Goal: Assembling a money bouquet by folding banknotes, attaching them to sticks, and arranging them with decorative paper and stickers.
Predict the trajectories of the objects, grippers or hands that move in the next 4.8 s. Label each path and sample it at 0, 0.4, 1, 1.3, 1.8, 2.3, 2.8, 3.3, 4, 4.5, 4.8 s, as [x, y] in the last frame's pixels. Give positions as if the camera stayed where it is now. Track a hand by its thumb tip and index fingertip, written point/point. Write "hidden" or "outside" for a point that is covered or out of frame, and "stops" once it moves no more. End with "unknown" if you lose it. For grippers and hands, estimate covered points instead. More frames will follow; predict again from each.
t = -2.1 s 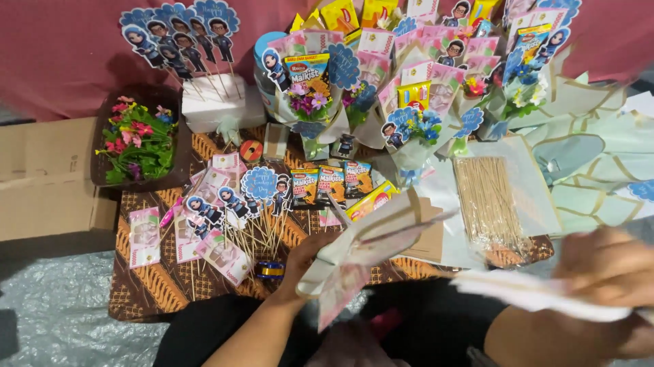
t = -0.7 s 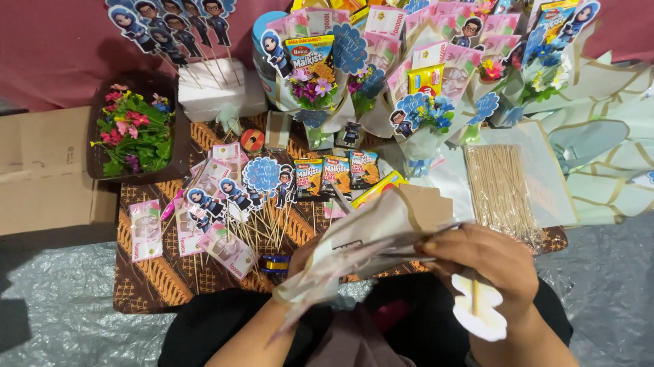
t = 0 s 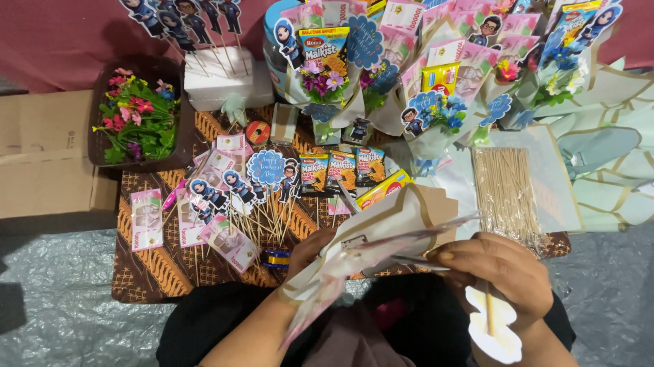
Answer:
money bouquet in pale green paper: [363, 250] [367, 233] [359, 204] [357, 200] [351, 198] [353, 196] [372, 196] [386, 250] [384, 262] [397, 234] [402, 231]
hijab teacher cutout on a stick: [419, 263] [414, 236] [405, 204] [404, 202] [403, 201] [396, 201] [406, 206] hidden hidden hidden hidden
male teacher cutout on a stick: [493, 324] [487, 292] [456, 209] [454, 207] [446, 206] [436, 205] [495, 178] [476, 301] [437, 259] [417, 237] [407, 226]
left hand: [342, 261]/[347, 236] [341, 257]/[342, 225] [353, 267]/[347, 244] [353, 266]/[350, 249] [352, 264]/[349, 247] [352, 263]/[350, 250] [355, 267]/[348, 250] [356, 275]/[357, 248] [354, 271]/[353, 245] [358, 281]/[354, 251] [364, 292]/[357, 279]
right hand: [442, 269]/[444, 259] [434, 247]/[444, 236] [422, 201]/[427, 191] [419, 201]/[422, 190] [414, 200]/[413, 192] [408, 203]/[407, 189] [496, 177]/[472, 161] [472, 302]/[486, 301] [410, 303]/[412, 296] [409, 267]/[410, 256] [414, 221]/[413, 212]

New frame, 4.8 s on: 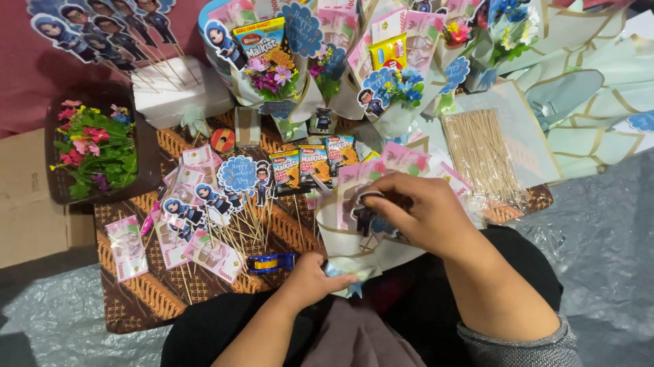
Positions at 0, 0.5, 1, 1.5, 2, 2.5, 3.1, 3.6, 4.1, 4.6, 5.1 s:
money bouquet in pale green paper: [378, 214] [379, 216] [374, 214] [375, 208] [358, 197] [351, 196] [293, 173] [289, 166] outside outside outside
hijab teacher cutout on a stick: hidden hidden hidden hidden [392, 201] [360, 181] [320, 155] [320, 152] outside outside outside
male teacher cutout on a stick: [366, 212] [366, 202] [359, 209] [356, 208] [334, 198] [335, 204] [273, 184] [270, 181] outside [0, 308] [48, 285]
left hand: [349, 282]/[342, 270] [349, 280]/[341, 268] [349, 278]/[340, 267] [349, 277]/[341, 266] [344, 265]/[334, 253] [342, 263]/[335, 255] [333, 229]/[318, 223] [323, 223]/[308, 209] [35, 255]/[44, 258] [37, 233]/[61, 235] [75, 232]/[105, 217]
right hand: [372, 205]/[370, 197] [371, 193]/[369, 189] [365, 200]/[359, 197] [360, 204]/[355, 199] [390, 169]/[386, 153] [358, 200]/[344, 187] [385, 193]/[384, 172] [338, 234]/[337, 211] [334, 212]/[331, 205] [161, 206]/[145, 192] [119, 145]/[101, 116]

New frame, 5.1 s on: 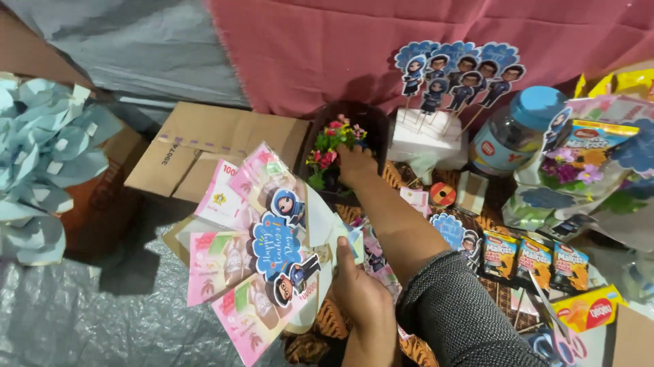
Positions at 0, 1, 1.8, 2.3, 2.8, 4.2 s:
money bouquet in pale green paper: [268, 250] [258, 253] [260, 224] [228, 240] [255, 222] outside
hijab teacher cutout on a stick: [288, 207] [271, 212] [282, 192] [238, 207] [261, 195] outside
male teacher cutout on a stick: [294, 279] [282, 283] [270, 260] [245, 267] [257, 251] outside
purple artificial flower sprig: hidden hidden [378, 150] [411, 130] [422, 169] hidden
left hand: [336, 248]/[352, 243] [331, 250]/[344, 243] [335, 240]/[342, 233] [308, 240]/[309, 233] [324, 235]/[326, 230] outside
right hand: [342, 172]/[343, 145] [351, 127]/[356, 110] [411, 169]/[406, 165] [426, 162]/[423, 154] [428, 199]/[422, 197] outside

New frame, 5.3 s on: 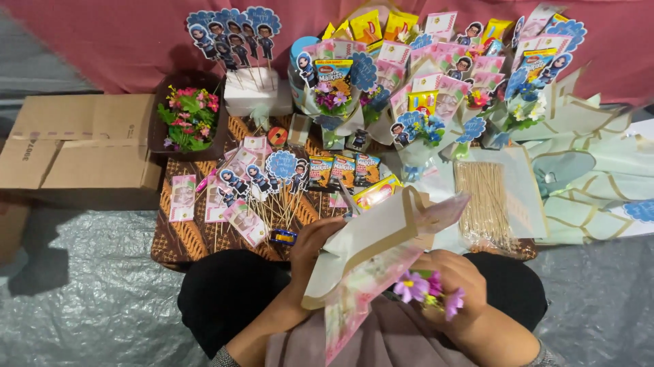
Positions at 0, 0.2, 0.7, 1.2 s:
money bouquet in pale green paper: [373, 255] [362, 246] [352, 228] [351, 211]
purple artificial flower sprig: [429, 292] [400, 272] [383, 255] [370, 244]
right hand: [414, 299]/[412, 272] [393, 277]/[399, 270] [380, 264]/[379, 244] [365, 246]/[369, 234]

